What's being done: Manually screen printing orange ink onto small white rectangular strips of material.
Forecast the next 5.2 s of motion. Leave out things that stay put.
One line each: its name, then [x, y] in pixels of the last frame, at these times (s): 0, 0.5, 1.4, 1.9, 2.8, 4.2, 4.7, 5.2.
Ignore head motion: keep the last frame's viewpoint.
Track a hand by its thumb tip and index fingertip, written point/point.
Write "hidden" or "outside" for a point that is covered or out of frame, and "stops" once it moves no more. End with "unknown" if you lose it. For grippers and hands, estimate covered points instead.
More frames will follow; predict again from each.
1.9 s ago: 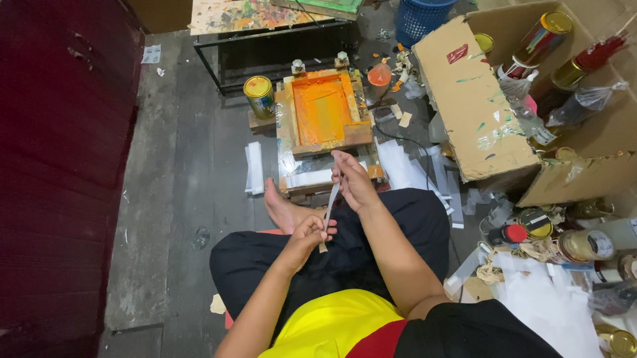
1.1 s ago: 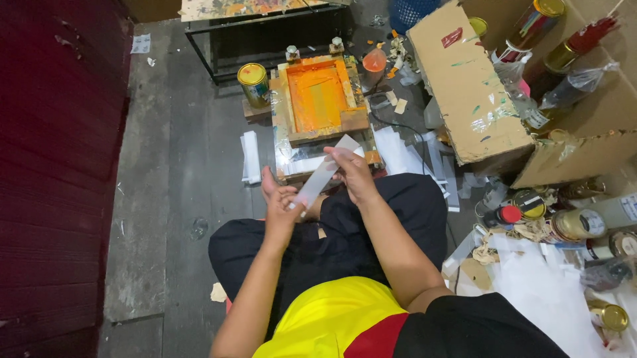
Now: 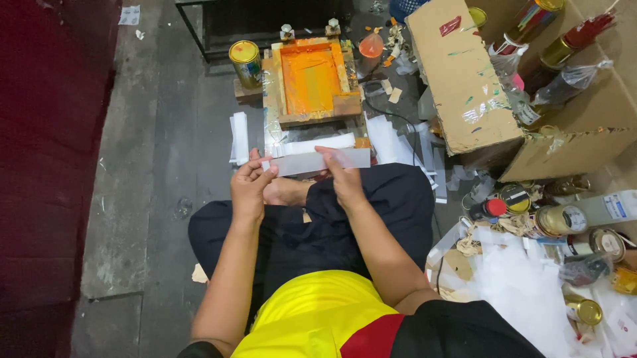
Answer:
translucent white strip: [316, 162] [293, 170] [290, 173] [299, 172] [227, 126] [236, 142] stops
left hand: [277, 169]/[268, 158] [256, 173]/[247, 167] [295, 163]/[256, 148] [261, 175]/[261, 178] [222, 161]/[220, 157] [243, 168]/[244, 156] [242, 168]/[242, 155] [241, 170]/[229, 138]
right hand: [323, 154]/[318, 149] [341, 162]/[335, 155] [341, 165]/[340, 158] [342, 163]/[341, 155] [232, 99]/[226, 94] [224, 132]/[224, 119] [222, 131]/[226, 118] [216, 116]/[215, 100]

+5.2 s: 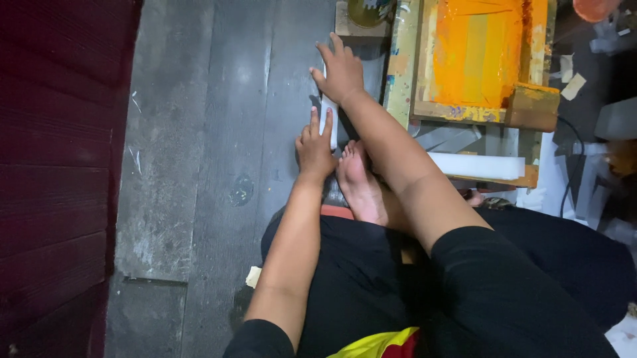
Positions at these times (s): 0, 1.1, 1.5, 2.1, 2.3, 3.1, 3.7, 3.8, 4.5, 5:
translucent white strip: [329, 107] [352, 126] stops
translucent white strip: hidden hidden hidden hidden hidden hidden hidden hidden [454, 171] [481, 173]
stack of white strips: [470, 166] [470, 166] [456, 165] [475, 180] [489, 187] [509, 198] [544, 217] [551, 224] outside outside
left hand: [334, 155]/[329, 110] [411, 193]/[410, 163] [391, 168]/[393, 133] [403, 172]/[410, 149] [410, 180]/[418, 153] [405, 175]/[408, 149] [403, 171]/[404, 149] [405, 176]/[406, 154] [415, 180]/[413, 160] [432, 187]/[429, 164]
right hand: [315, 70]/[319, 42] [506, 174]/[509, 151] [492, 181]/[501, 144] [495, 181]/[492, 151] [497, 182]/[493, 154] [486, 179]/[481, 151] [488, 182]/[485, 153] [485, 183]/[484, 153] [494, 182]/[493, 160] [520, 187]/[527, 159]

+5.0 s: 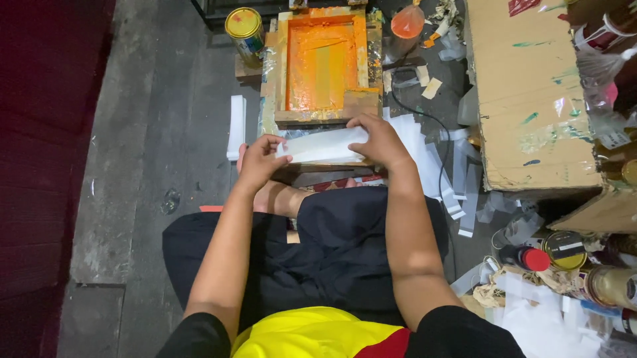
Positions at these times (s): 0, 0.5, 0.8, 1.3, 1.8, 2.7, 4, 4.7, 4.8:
translucent white strip: [322, 143] [320, 126] [328, 130] [348, 144] [330, 142] [277, 137] [290, 131] stops
left hand: [291, 160]/[284, 143] [274, 139]/[267, 135] [281, 143]/[274, 139] [302, 154]/[295, 148] [284, 148]/[277, 143] [233, 139]/[226, 136] [252, 133]/[265, 140] [254, 147]/[247, 141] [250, 148]/[247, 146]
right hand: [352, 149]/[349, 127] [348, 128]/[353, 105] [324, 138]/[325, 132] [305, 149]/[298, 138] [312, 139]/[305, 134] [326, 126]/[321, 119] [338, 120]/[335, 112] [342, 121]/[342, 116] [344, 121]/[342, 116]

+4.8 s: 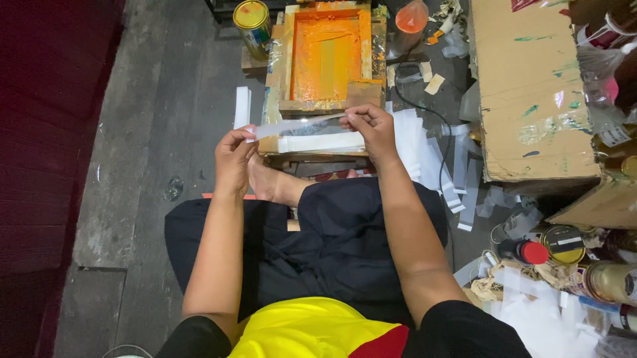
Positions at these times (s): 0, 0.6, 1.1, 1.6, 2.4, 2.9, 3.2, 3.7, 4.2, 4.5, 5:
translucent white strip: [298, 125] [308, 119] [337, 132] [347, 138] [291, 129] [292, 127] [285, 131] [269, 147] [285, 137] [295, 141] [309, 157]
left hand: [255, 138]/[252, 136] [263, 138]/[256, 127] [290, 144]/[284, 136] [303, 150]/[296, 141] [254, 142]/[245, 128] [252, 138]/[236, 116] [249, 135]/[259, 113] [320, 133]/[319, 137] [265, 134]/[258, 130] [258, 150]/[259, 147] [274, 184]/[273, 181]
right hand: [347, 114]/[346, 110] [349, 115]/[358, 89] [322, 136]/[316, 126] [314, 138]/[304, 133] [339, 118]/[329, 113] [344, 117]/[339, 108] [340, 119]/[337, 111] [323, 135]/[320, 127] [336, 125]/[333, 117] [341, 128]/[338, 119] [349, 129]/[349, 114]

